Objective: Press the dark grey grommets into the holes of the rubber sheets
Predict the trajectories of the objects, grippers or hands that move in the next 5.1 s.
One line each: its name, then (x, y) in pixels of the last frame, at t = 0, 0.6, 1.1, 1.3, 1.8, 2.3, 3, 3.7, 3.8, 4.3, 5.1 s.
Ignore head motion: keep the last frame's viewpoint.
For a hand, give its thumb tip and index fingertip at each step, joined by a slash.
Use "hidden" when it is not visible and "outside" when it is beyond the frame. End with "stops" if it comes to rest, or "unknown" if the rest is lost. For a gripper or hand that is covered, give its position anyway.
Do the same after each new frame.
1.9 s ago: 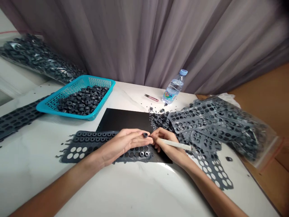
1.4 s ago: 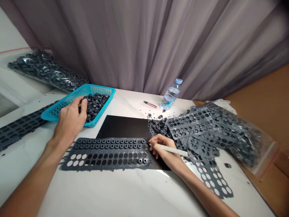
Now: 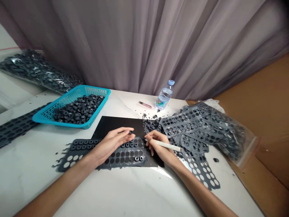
white craft knife: (164, 145) (164, 148) (163, 148) (163, 148) (162, 150) (160, 148) (158, 150) (162, 148) stops
dark grey grommet: (131, 133) (136, 136) (135, 135) (135, 134) hidden hidden hidden hidden hidden hidden hidden
left hand: (129, 130)/(133, 129) (133, 133)/(139, 132) (132, 132)/(139, 132) (132, 131)/(138, 130) (77, 101)/(82, 95) (135, 144)/(136, 143) (137, 141)/(138, 144) (131, 133)/(137, 134) (132, 133)/(138, 133) (133, 135)/(139, 133) (135, 140)/(139, 133)
right hand: (148, 139)/(147, 139) (147, 139)/(147, 141) (146, 138)/(146, 142) (146, 138)/(146, 143) (145, 139)/(145, 144) (142, 144)/(143, 146) (142, 146)/(143, 149) (143, 140)/(144, 143) stops

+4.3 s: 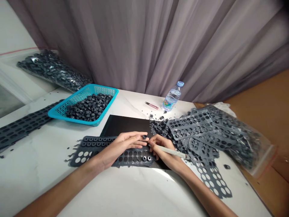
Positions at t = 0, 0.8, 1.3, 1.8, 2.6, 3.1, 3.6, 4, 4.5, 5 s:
white craft knife: (170, 151) (169, 151) (170, 151) (170, 151) (170, 151) (170, 151) (170, 151) (170, 152) (169, 158) (168, 158)
dark grey grommet: (144, 137) (144, 137) (144, 136) (146, 137) (147, 141) (147, 142) (147, 142) (147, 142) (142, 136) (163, 120)
left hand: (142, 134)/(147, 133) (145, 140)/(148, 133) (144, 139)/(148, 132) (145, 139)/(148, 136) (147, 144)/(150, 139) (148, 147)/(150, 141) (148, 146)/(150, 142) (149, 145)/(149, 142) (145, 137)/(146, 135) (164, 123)/(167, 119)

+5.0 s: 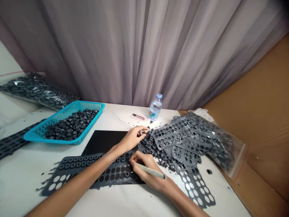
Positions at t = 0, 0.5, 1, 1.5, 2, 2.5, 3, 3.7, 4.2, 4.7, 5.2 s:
white craft knife: (149, 171) (147, 161) (140, 161) stops
dark grey grommet: hidden hidden hidden (122, 160) (120, 148) (122, 151) (123, 154) (125, 157) (125, 157) (126, 159) (125, 160)
left hand: (147, 134)/(150, 130) (122, 153)/(126, 154) (121, 157)/(124, 160) (123, 162)/(127, 162) (118, 145)/(121, 146) (118, 147)/(126, 147) (120, 149)/(128, 151) (121, 153)/(131, 155) (121, 153)/(131, 156) (123, 157)/(132, 153) (124, 161)/(132, 152)
right hand: (132, 161)/(132, 165) (135, 155)/(133, 158) (130, 159)/(129, 161) (128, 159)/(128, 163) (129, 156)/(130, 160) (130, 153)/(131, 157) (131, 156)/(131, 158) stops

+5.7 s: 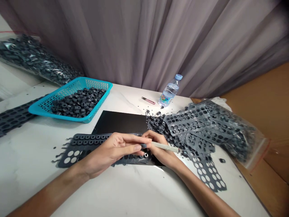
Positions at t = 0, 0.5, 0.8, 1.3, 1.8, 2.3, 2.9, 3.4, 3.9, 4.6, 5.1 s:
white craft knife: (163, 146) (163, 146) (163, 147) (147, 164) (148, 162) stops
pink thread snips: (149, 101) (149, 101) (149, 101) (149, 101) (147, 99) (148, 98) (149, 142) (150, 143) (150, 146) stops
dark grey grommet: (144, 146) (144, 146) (144, 146) (139, 139) (137, 136) (136, 136) (139, 140) (139, 141) (141, 143) (141, 144) (143, 145)
left hand: (144, 147)/(150, 138) (145, 147)/(152, 139) (144, 147)/(151, 140) (141, 140)/(147, 135) (136, 137)/(144, 131) (136, 135)/(143, 131) (139, 138)/(144, 134) (140, 140)/(144, 137) (141, 142)/(145, 139) (142, 143)/(146, 139) (143, 145)/(147, 142)
right hand: (144, 141)/(144, 143) (143, 141)/(144, 143) (143, 140)/(143, 142) (148, 146)/(138, 142) (145, 102)/(146, 97) (150, 100)/(150, 99) (155, 147)/(150, 131) (156, 150)/(150, 134) (155, 152)/(151, 134) (157, 150)/(152, 134) (156, 150)/(150, 135)

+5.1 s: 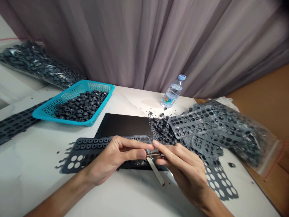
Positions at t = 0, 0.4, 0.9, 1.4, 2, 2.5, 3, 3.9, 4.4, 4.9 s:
pink thread snips: (156, 154) (156, 154) (155, 154) (155, 154) (156, 154) (156, 154) (156, 155) (157, 156) (162, 154) (168, 147)
right hand: (162, 157)/(156, 141) (161, 157)/(155, 140) (162, 156)/(156, 140) (162, 156)/(156, 141) (162, 156)/(157, 142) (162, 156)/(156, 141) (162, 156)/(156, 141) (163, 156)/(160, 143) (167, 155)/(165, 142) (172, 149)/(172, 136)

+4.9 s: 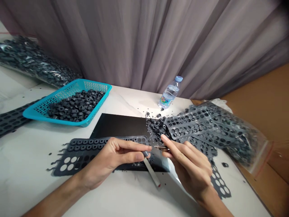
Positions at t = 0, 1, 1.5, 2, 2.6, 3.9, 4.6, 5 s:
white craft knife: (150, 170) (150, 170) (150, 170) (142, 155) (154, 161) (163, 152) (166, 151) (166, 154)
pink thread snips: (163, 148) (147, 100) (146, 102) (148, 104) stops
dark grey grommet: (145, 154) (126, 130) hidden hidden hidden hidden hidden hidden
dark grey grommet: hidden hidden hidden hidden hidden (138, 144) (134, 138) (137, 141)
left hand: (145, 155)/(149, 147) (126, 130)/(129, 124) (78, 103)/(79, 98) (92, 107)/(94, 102) (133, 146)/(139, 142) (136, 144)/(139, 144) (134, 135)/(138, 134) (135, 137)/(139, 138)
right hand: (168, 150)/(168, 137) (144, 101)/(147, 97) (143, 104)/(145, 100) (145, 153)/(139, 137) (152, 147)/(150, 145) (144, 147)/(143, 147) (147, 142)/(147, 141) (146, 143)/(146, 142)

